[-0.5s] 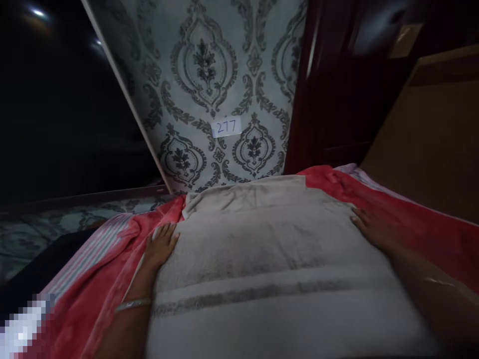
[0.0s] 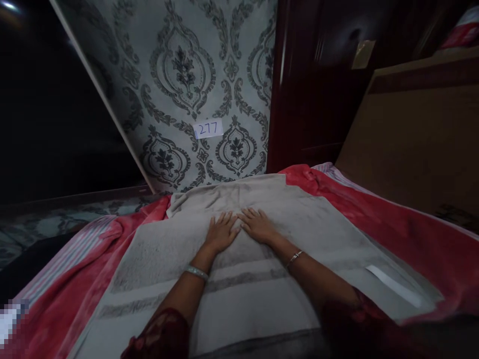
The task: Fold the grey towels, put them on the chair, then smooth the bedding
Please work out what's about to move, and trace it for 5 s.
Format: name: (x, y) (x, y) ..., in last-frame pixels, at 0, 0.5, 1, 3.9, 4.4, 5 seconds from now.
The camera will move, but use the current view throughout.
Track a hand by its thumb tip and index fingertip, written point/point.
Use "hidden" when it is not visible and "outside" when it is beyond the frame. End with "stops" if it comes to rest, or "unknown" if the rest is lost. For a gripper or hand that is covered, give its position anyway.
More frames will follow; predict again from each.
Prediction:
grey towel with a white label: (251, 264) (251, 264) (251, 264) hidden (261, 276) (296, 270)
right hand: (241, 224)/(236, 215) (320, 201)/(321, 195) (299, 249)/(295, 231) (288, 248)/(280, 226) (217, 245)/(219, 232) (250, 236)/(237, 239)

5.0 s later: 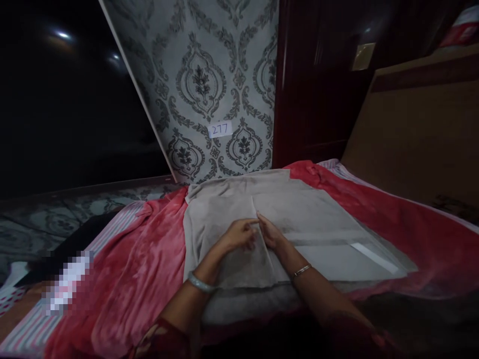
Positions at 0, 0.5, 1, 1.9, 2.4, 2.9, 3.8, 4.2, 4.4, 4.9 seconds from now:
grey towel with a white label: (284, 237) (283, 237) (283, 235) (279, 235) (275, 237) (273, 238) (275, 236) (271, 237) (269, 239) (274, 238)
left hand: (256, 233)/(258, 222) (219, 232)/(216, 224) (226, 236)/(219, 229) (222, 235)/(218, 240) unknown
right hand: (251, 214)/(241, 217) (268, 216)/(261, 205) (272, 219)/(267, 211) (269, 219)/(266, 209) (268, 217)/(266, 208) (271, 218)/(269, 206) (273, 221)/(275, 207) (259, 222)/(258, 208) (247, 226)/(248, 211) (248, 227)/(248, 213)

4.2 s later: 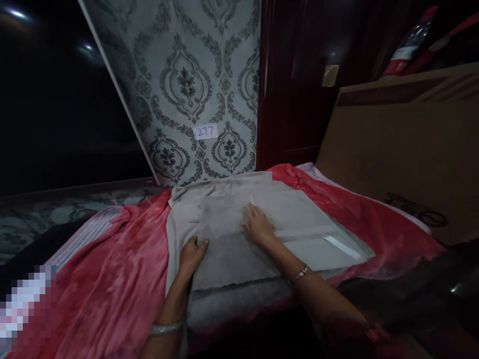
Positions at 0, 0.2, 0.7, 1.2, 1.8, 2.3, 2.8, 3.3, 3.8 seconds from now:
left hand: (207, 239)/(204, 241) (206, 239)/(204, 240) (211, 215)/(206, 217) unknown
right hand: (245, 223)/(244, 209) (233, 227)/(234, 212) (234, 228)/(235, 214) unknown

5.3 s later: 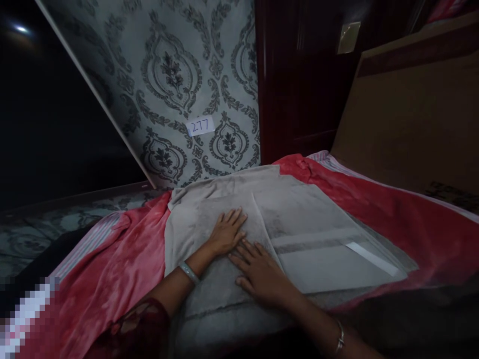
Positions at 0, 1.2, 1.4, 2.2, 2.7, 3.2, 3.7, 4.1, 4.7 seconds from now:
left hand: (244, 232)/(247, 216) (271, 292)/(280, 260) (263, 322)/(274, 289) (241, 299)/(240, 264) (238, 317)/(246, 291) (215, 277)/(223, 264) (228, 262)/(229, 242) stops
right hand: (234, 282)/(228, 256) (265, 245)/(257, 248) (245, 224)/(239, 218) (201, 226)/(199, 216) (201, 230)/(199, 220) (227, 311)/(214, 288) (255, 287)/(248, 263) (328, 258)/(324, 239) (370, 243)/(372, 229)

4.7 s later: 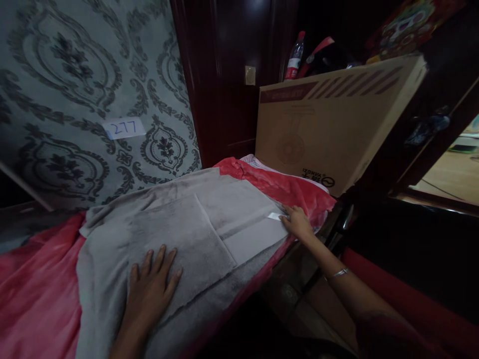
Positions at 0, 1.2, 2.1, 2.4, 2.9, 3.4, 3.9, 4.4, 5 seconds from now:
grey towel with a white label: (216, 233) (209, 236) (209, 233) (204, 236) (213, 240) (190, 245) (195, 248) (190, 250) (188, 248)
left hand: (175, 272)/(172, 252) (175, 273)/(174, 254) (174, 273)/(172, 254) (174, 274)/(172, 254) (178, 274)/(180, 255) (147, 238)/(160, 235) (160, 221)/(154, 209) (153, 224)/(147, 217) (147, 227)/(147, 216)
right hand: (281, 216)/(281, 206) (270, 224)/(259, 215) (275, 218)/(272, 214) (261, 232)/(253, 229) (282, 208)/(283, 210) (164, 283)/(156, 283) (181, 286)/(158, 285) (159, 316)/(142, 311) (157, 320)/(132, 323)

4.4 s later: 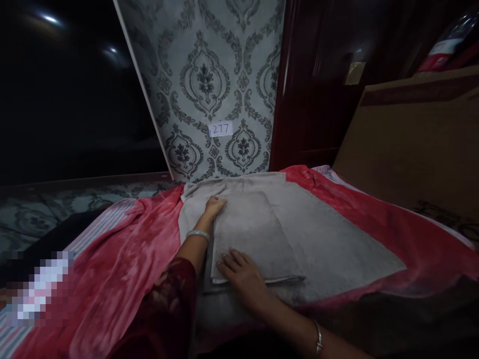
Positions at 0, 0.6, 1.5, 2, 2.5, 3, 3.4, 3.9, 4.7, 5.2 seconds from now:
right hand: (228, 277)/(217, 266) (228, 278)/(212, 270) (249, 289)/(234, 262) (257, 217)/(250, 207) (244, 215)/(239, 207) (228, 208)/(224, 200) (220, 209)/(215, 202) (222, 208)/(217, 201) (245, 304)/(230, 273) (247, 293)/(233, 272)

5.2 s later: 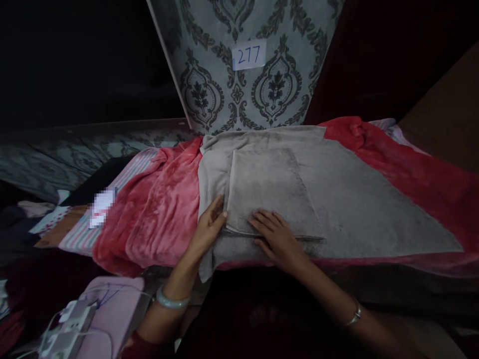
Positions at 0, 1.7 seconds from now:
right hand: (257, 239)/(245, 221) (304, 192)/(305, 179)

